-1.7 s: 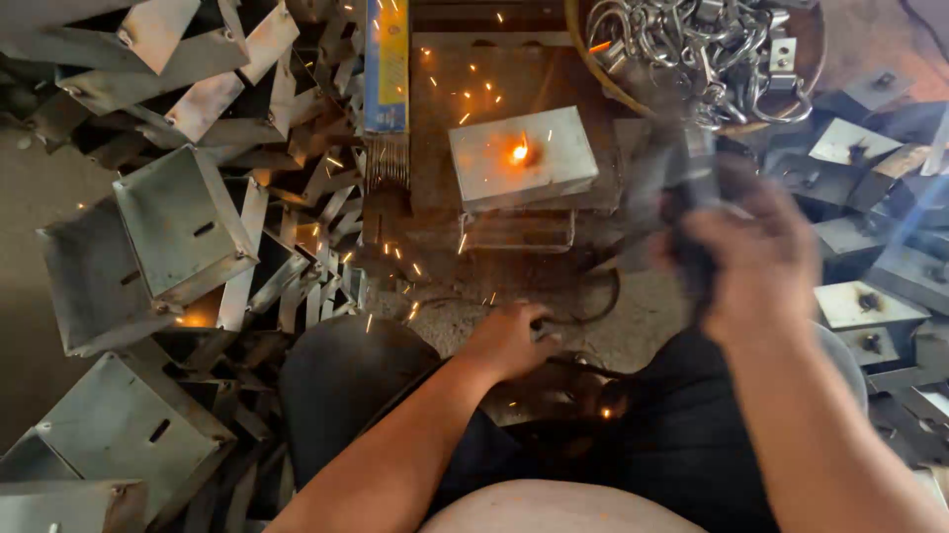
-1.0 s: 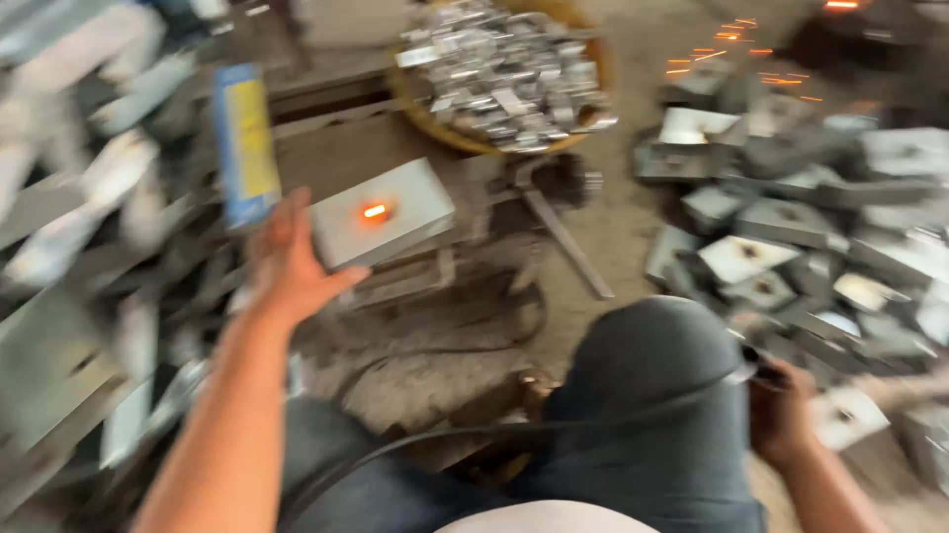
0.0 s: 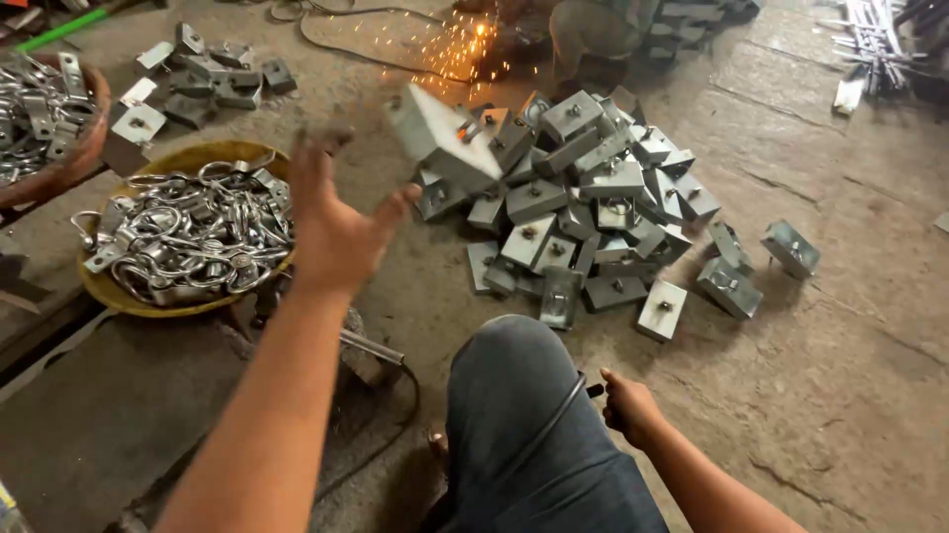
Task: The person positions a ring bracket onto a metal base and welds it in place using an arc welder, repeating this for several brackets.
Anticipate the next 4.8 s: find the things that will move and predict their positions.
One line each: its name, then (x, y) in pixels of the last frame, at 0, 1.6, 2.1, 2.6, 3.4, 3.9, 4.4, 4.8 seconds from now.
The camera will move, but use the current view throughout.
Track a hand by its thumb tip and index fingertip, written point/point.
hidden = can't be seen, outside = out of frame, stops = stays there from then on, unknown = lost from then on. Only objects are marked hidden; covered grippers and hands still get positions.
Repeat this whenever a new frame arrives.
slotted metal box base: hidden outside outside outside (197, 515) (201, 509) stops
steel ring bracket: hidden hidden hidden hidden hidden hidden (263, 247) (244, 410)
small dark metal pin: hidden hidden hidden outside outside (200, 377) hidden hidden
left hand: (413, 208)/(338, 137) outside outside outside outside (220, 370)/(213, 363) (277, 242)/(258, 245) (159, 412)/(186, 408)

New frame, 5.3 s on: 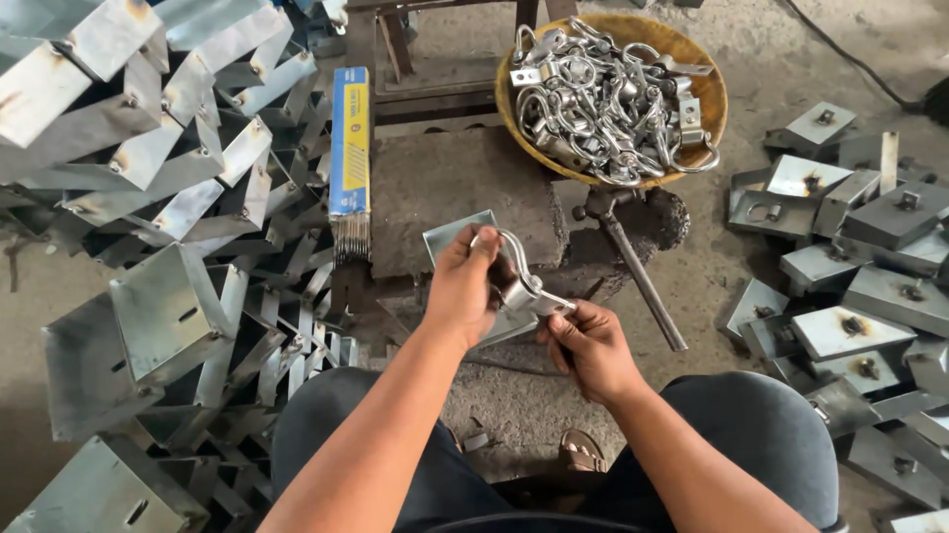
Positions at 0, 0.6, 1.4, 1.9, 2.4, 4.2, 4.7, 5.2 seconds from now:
slotted metal box base: (472, 274) (472, 274) (492, 272) (495, 267) (474, 227) (461, 224) stops
steel ring bracket: (519, 284) (481, 254) (484, 248) (484, 254) (447, 180) (461, 207) stops
metal-handled hammer: (638, 266) (626, 239) (536, 306) (662, 243) (637, 253) (627, 282) stops
welding electrode holder: hidden hidden hidden hidden hidden hidden (725, 232) (600, 272)
left hand: (486, 230)/(495, 242) (478, 215)/(476, 214) (482, 226)/(483, 218) (463, 224)/(445, 219) (473, 256)/(467, 248) (450, 203)/(449, 196) (451, 204)/(445, 201) (447, 207)/(427, 197)
right hand: (554, 316)/(547, 325) (642, 287)/(664, 256) (582, 362)/(590, 337) (672, 290)/(663, 284) (671, 298)/(664, 262) unknown

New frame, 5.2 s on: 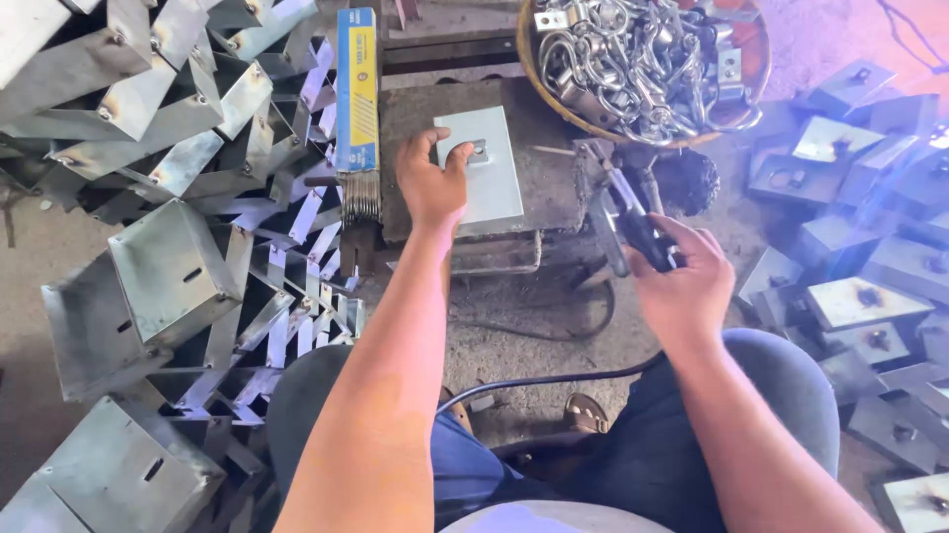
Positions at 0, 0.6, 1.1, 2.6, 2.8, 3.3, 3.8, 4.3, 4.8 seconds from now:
welding electrode holder: (630, 215) (586, 216) (579, 215) (572, 214) (579, 204) (575, 213) (570, 212) (570, 212) (600, 207)
right hand: (631, 251)/(655, 215) (583, 250)/(606, 216) (581, 249)/(602, 216) (578, 247)/(598, 219) (588, 246)/(606, 216) (577, 245)/(596, 215) (574, 243)/(592, 218) (572, 244)/(593, 214) (649, 224)/(615, 216)

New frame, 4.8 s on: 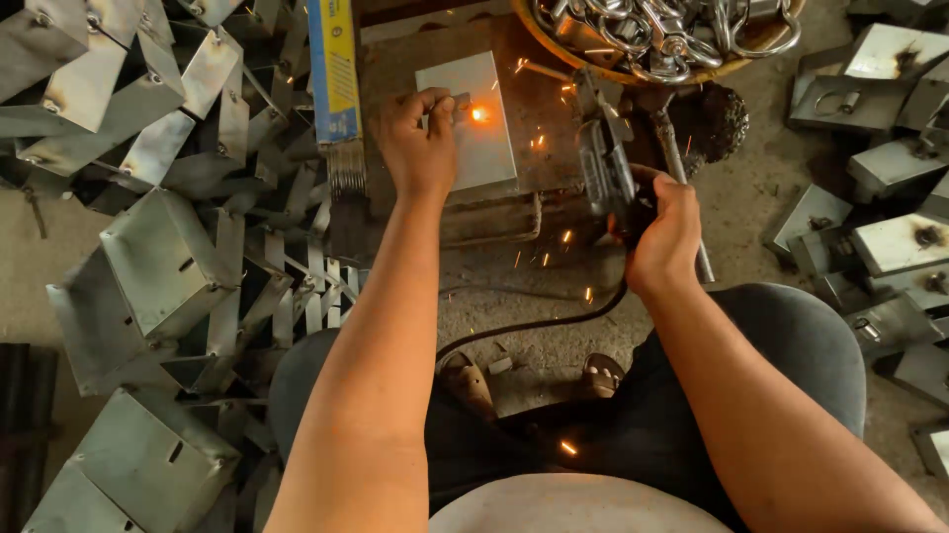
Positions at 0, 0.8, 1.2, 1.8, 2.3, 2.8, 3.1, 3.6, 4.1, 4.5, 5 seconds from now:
slotted metal box base: (469, 121) (458, 135) (454, 129) (479, 167) (496, 145) stops
steel ring bracket: (466, 110) (453, 114) (447, 169) (479, 162) (498, 139) stops
welding electrode holder: (608, 160) (595, 169) (659, 151) (628, 166) (616, 186) (594, 204) (610, 217) (591, 199) (591, 195) (628, 169) (539, 221)
small dark metal pin: (440, 107) hidden hidden hidden hidden (457, 301) (459, 298) (463, 294) (466, 293) (467, 284) (480, 297)
left hand: (447, 104)/(443, 99) (520, 192)/(423, 158) (384, 204)/(469, 180) (423, 223)/(404, 128) (420, 240)/(399, 199) (477, 308)/(466, 274) (473, 298)/(462, 274) (477, 305)/(470, 286) (479, 302)/(466, 270) (482, 296)/(477, 277) (496, 312)/(491, 290)
right hand: (664, 175)/(626, 169) (595, 196)/(606, 164) (656, 176)/(665, 148) (633, 204)/(640, 166) (598, 232)/(638, 188) (581, 248)/(618, 200) (585, 249)/(622, 213) (589, 241)/(616, 205) (594, 238)/(619, 206) (642, 209)/(650, 180) (552, 281)/(563, 228)

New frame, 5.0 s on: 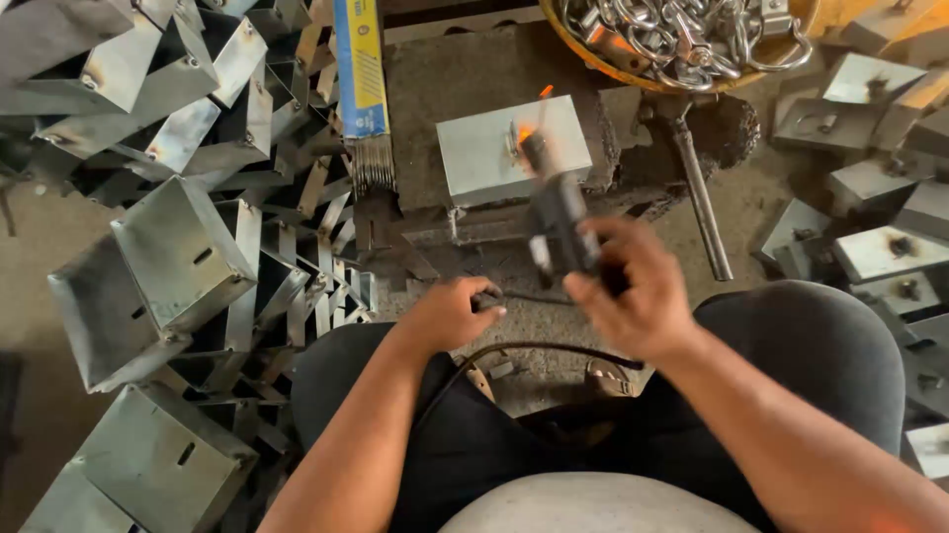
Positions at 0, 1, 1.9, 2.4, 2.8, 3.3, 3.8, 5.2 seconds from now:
slotted metal box base: (512, 151) (512, 151) (512, 151) (512, 151) (512, 151) (501, 134) outside hidden
steel ring bracket: (516, 142) (516, 142) (516, 142) (516, 142) (516, 142) (534, 110) outside hidden
welding electrode holder: (562, 219) (503, 227) (505, 225) (740, 186) (909, 368) (829, 370) (798, 376) hidden
small dark metal pin: (485, 299) hidden hidden hidden hidden hidden hidden (14, 409)
left hand: (502, 314)/(495, 293) (499, 317)/(504, 304) (501, 319)/(501, 299) (496, 405)/(509, 392) (484, 202)/(454, 108) (475, 203)/(466, 102) (923, 129)/outside (56, 387)/(33, 383)
right hand: (573, 278)/(586, 227) (513, 269)/(517, 230) (511, 254)/(516, 218) (809, 179)/(754, 163) (901, 329)/(873, 343) (845, 373)/(781, 374) (806, 412)/(767, 418) (643, 201)/(644, 212)

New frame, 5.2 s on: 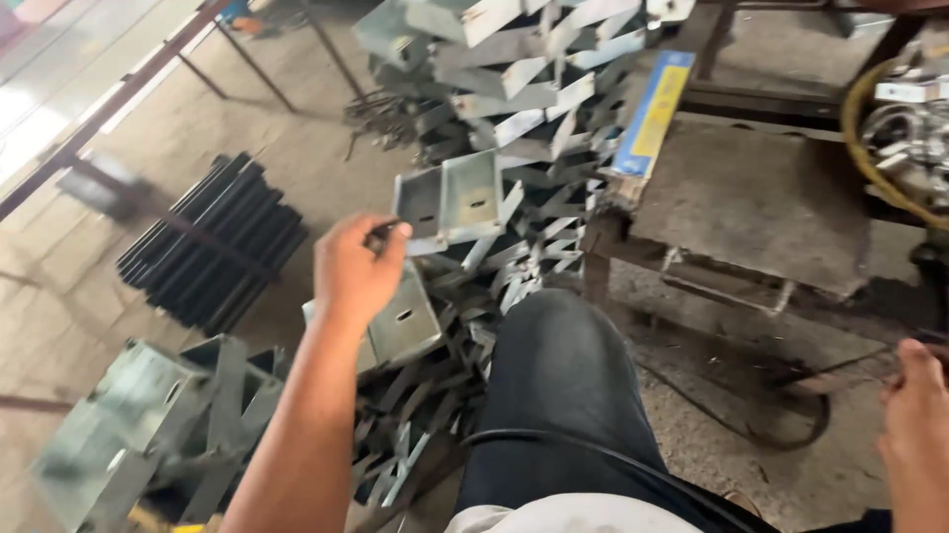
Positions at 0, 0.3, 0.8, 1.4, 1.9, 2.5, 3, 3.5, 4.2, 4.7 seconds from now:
slotted metal box base: (473, 194) (473, 194) (486, 180) (687, 257) (770, 267) (782, 276) stops
steel ring bracket: hidden hidden hidden hidden hidden hidden outside (807, 317) (778, 249) (791, 253)
small dark metal pin: (381, 232) (400, 283) hidden hidden hidden hidden hidden hidden hidden hidden
left hand: (406, 232)/(393, 224) (419, 284)/(404, 282) (474, 221)/(472, 214) (667, 236)/(663, 232) (739, 330)/(747, 310) outside (935, 186)/(935, 208) (807, 282)/(817, 281) (782, 217)/(793, 210) (793, 220)/(811, 205)
right hand: (899, 340)/(896, 352) (879, 326)/(873, 339) (868, 312)/(869, 321) (833, 317)/(830, 325) (806, 337)/(808, 337) (842, 336)/(840, 346) outside/(893, 307) (801, 347)/(796, 346) outside (943, 370)/outside

